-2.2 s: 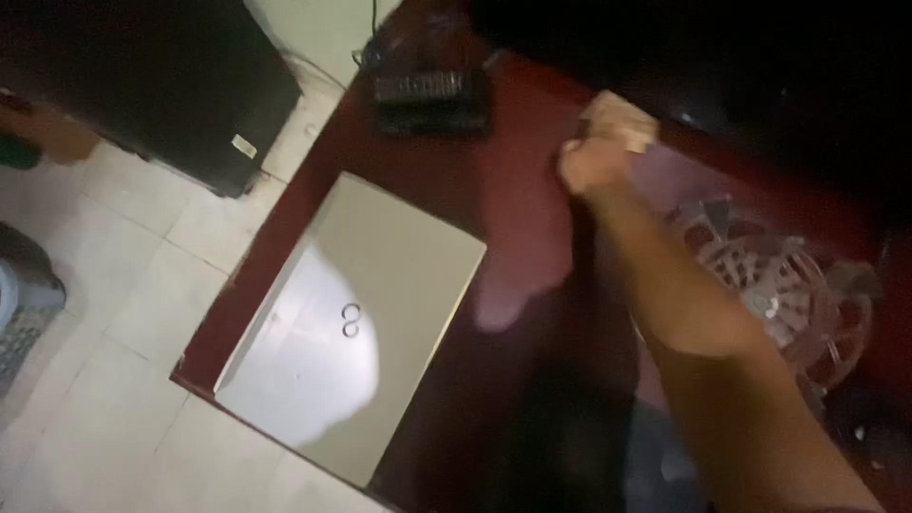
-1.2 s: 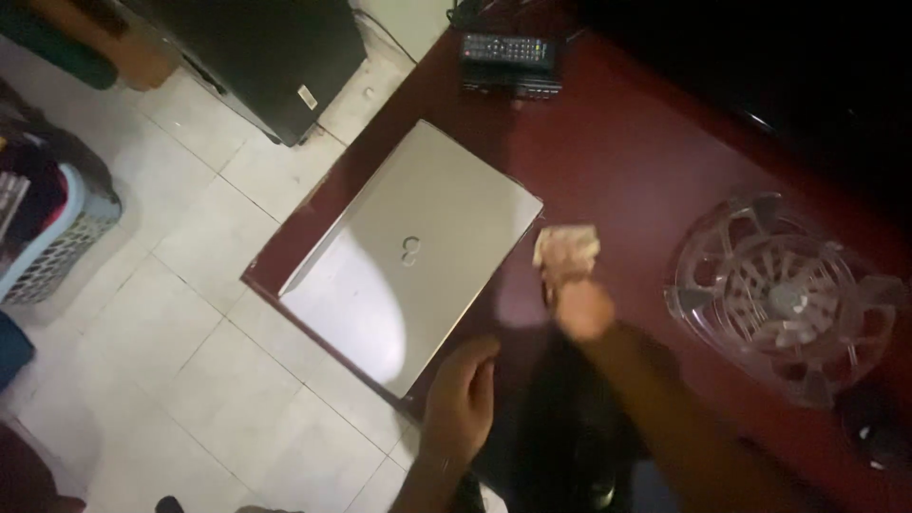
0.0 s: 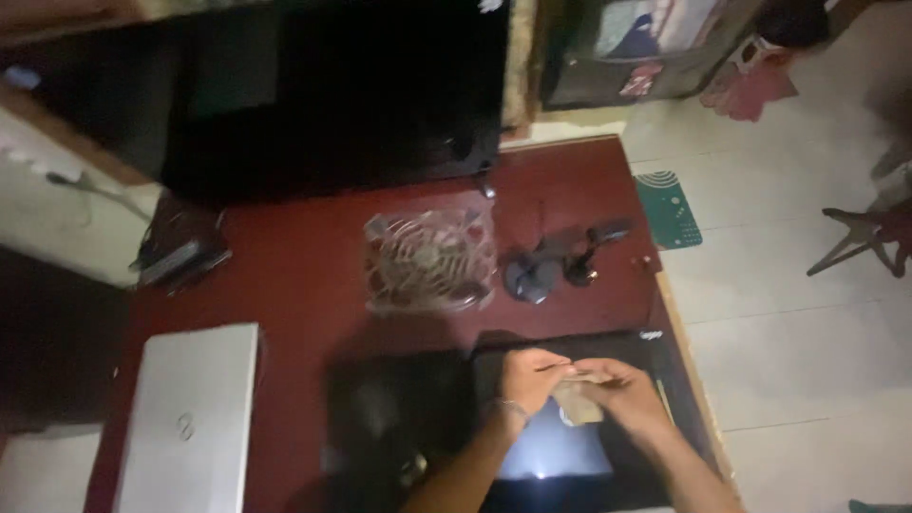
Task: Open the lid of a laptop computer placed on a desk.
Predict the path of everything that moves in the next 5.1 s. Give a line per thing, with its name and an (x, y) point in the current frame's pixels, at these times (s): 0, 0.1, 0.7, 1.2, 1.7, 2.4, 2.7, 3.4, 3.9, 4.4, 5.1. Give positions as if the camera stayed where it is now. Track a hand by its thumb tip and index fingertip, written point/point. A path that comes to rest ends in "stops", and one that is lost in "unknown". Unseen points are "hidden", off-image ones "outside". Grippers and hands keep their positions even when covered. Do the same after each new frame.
beige cleaning cloth: (580, 399) (618, 369) (578, 212) stops
black HP laptop: (570, 445) (570, 445) (570, 445) (574, 438) (551, 444) (564, 499) (559, 498) (568, 510) (582, 457) (577, 441) (491, 452)
left hand: (567, 369)/(564, 359) (594, 353)/(591, 339) (515, 342)/(493, 322) (506, 453)/(464, 423) (489, 451)/(467, 435) (485, 480)/(455, 444) (483, 474)/(454, 439) (494, 489)/(462, 453) (512, 463)/(471, 437) (505, 451)/(466, 436) (429, 500)/(398, 453)
right hand: (580, 387)/(573, 369) (630, 354)/(620, 341) (629, 219)/(646, 200) (633, 452)/(661, 464) (619, 435)/(649, 446) (639, 496)/(649, 496) outside/(654, 509) (671, 483)/(667, 455) (663, 456)/(658, 437) (636, 423)/(641, 396) unknown

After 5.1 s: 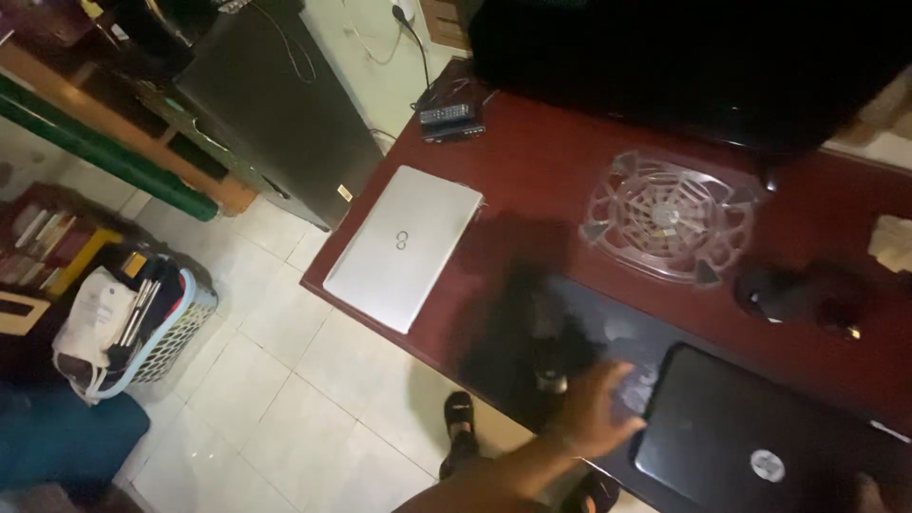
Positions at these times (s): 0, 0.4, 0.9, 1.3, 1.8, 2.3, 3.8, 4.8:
black HP laptop: (706, 426) (660, 389) stops
left hand: (633, 419)/(620, 366) (359, 272)/(335, 256) (371, 253)/(355, 239) (367, 245)/(358, 233) (368, 240)/(363, 231) (370, 245)/(360, 232) (377, 244)/(369, 230) (388, 237)/(377, 222)

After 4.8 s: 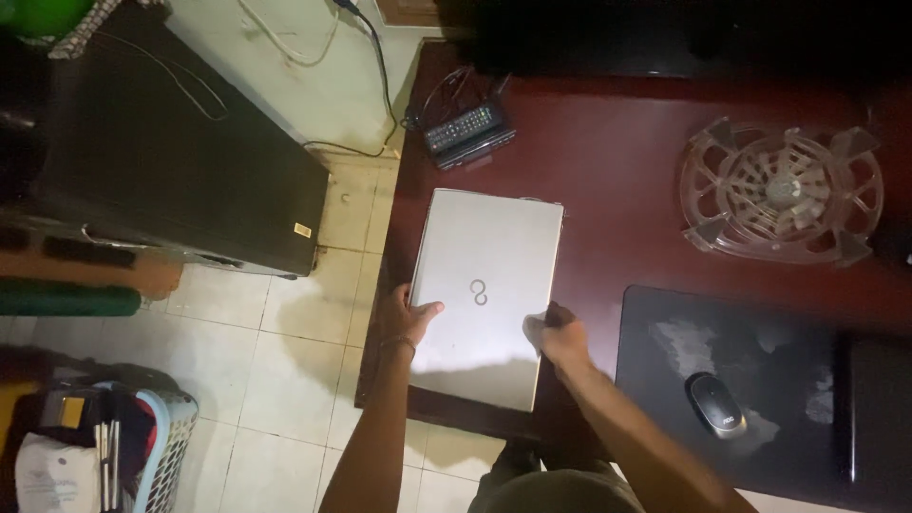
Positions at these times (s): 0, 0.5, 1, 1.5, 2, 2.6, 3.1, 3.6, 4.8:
silver Fujitsu laptop: (480, 295) (479, 279) (475, 275) (477, 267) (476, 235) (476, 235) (476, 235) (476, 235) (481, 241)
black set-top box with remote control: (467, 135) (467, 135) (467, 135) (467, 135) (449, 114) (441, 94) stops
left hand: (442, 307)/(414, 289) (442, 293)/(414, 276) (438, 288)/(414, 274) (434, 245)/(397, 228) (430, 130)/(419, 129) (422, 99)/(413, 92) (417, 114)/(415, 108) (423, 131)/(417, 115) (447, 231)/(426, 216)
right hand: (527, 321)/(529, 319) (530, 305)/(529, 304) (527, 297)/(527, 297) (546, 226)/(561, 214) (481, 136)/(498, 125) (480, 120)/(491, 108) (481, 124)/(493, 108) (485, 117)/(492, 103) (527, 255)/(541, 266)

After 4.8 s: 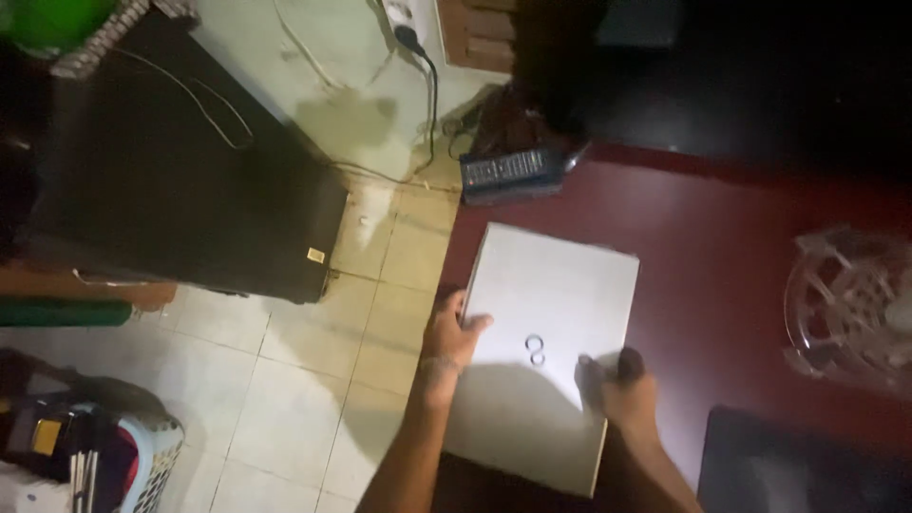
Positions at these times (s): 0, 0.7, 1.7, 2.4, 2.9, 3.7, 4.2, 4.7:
silver Fujitsu laptop: (537, 352) (537, 363) (538, 368) (590, 419) (606, 418) (613, 376) (617, 359) (603, 346)
left hand: (492, 322)/(467, 297) (490, 321)/(465, 294) (466, 318)/(457, 308) (524, 338)/(511, 322) (540, 332)/(526, 316) (561, 234)/(577, 205) (604, 216)/(610, 220) (593, 186)/(611, 201)
right hand: (584, 362)/(598, 374) (587, 363)/(612, 357) (547, 389)/(602, 349) (494, 463)/(550, 362) outside/(551, 472) (524, 498)/(575, 461) (541, 486)/(583, 459) (549, 478)/(582, 451)

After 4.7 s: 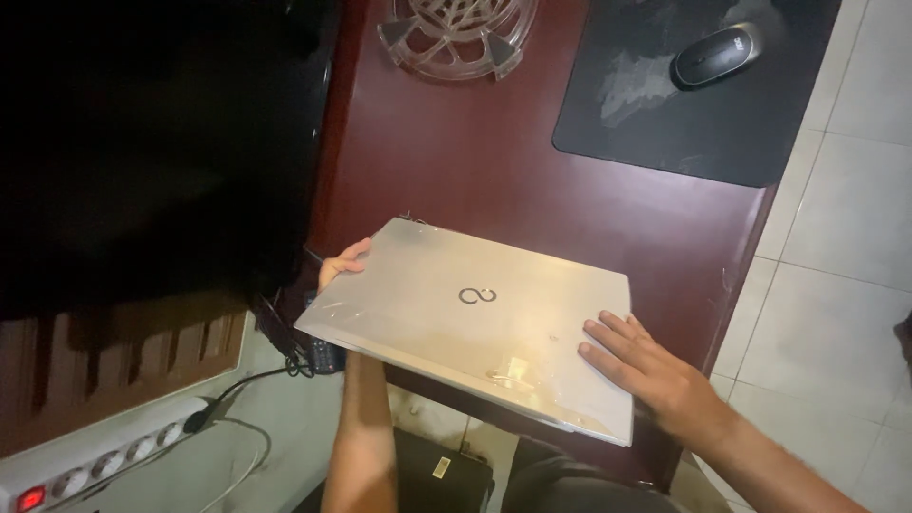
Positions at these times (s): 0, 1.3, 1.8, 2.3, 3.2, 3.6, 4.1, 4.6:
silver Fujitsu laptop: (477, 313) (482, 366) (478, 366) (478, 361) (478, 355) (473, 358) (480, 348) (478, 351)
left hand: (358, 265)/(378, 241) (386, 242)/(371, 246) (385, 248)/(369, 234) (384, 240)/(369, 227) stops
right hand: (615, 376)/(583, 344) (645, 375)/(622, 344) (638, 375)/(622, 347) (635, 372)/(624, 343) (633, 369)/(618, 336) (633, 374)/(614, 342) (644, 359)/(630, 335) (642, 362)/(630, 336)

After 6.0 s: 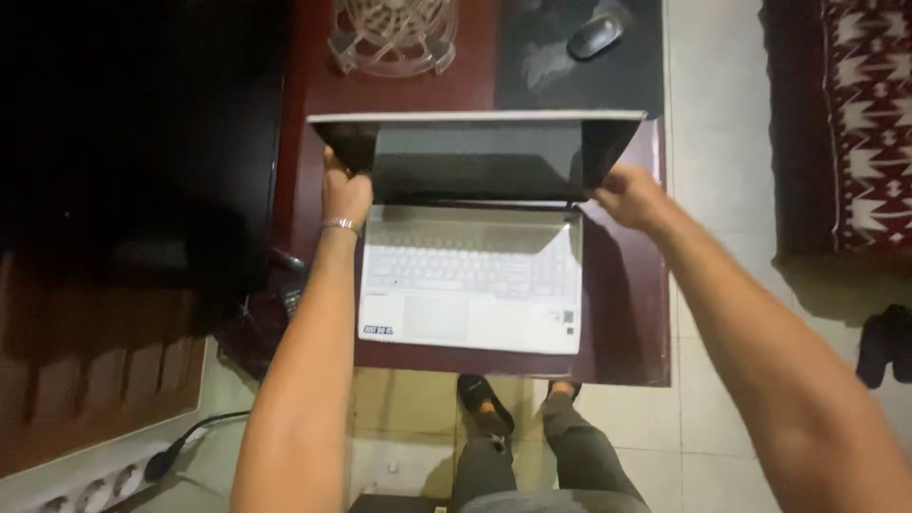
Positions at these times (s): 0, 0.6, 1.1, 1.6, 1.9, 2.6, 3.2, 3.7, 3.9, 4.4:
silver Fujitsu laptop: (473, 228) (478, 217) (473, 214) (473, 214) (476, 213) (478, 211) (480, 211) (481, 206) (480, 205) (483, 192)
left hand: (362, 172)/(348, 151) (375, 155)/(343, 128) (366, 159)/(338, 134) (365, 156)/(332, 130) (370, 154)/(336, 131) (376, 145)/(337, 121) (371, 159)/(336, 129) (372, 156)/(339, 119) (369, 161)/(335, 125) (373, 145)/(338, 110)
right hand: (592, 194)/(582, 187) (588, 174)/(582, 172) (584, 174)/(582, 172) (588, 173)/(583, 169) (585, 174)/(582, 169) (593, 182)/(590, 174) (596, 182)/(585, 176) (603, 176)/(589, 172) (591, 175)/(584, 172) (602, 169)/(593, 160)

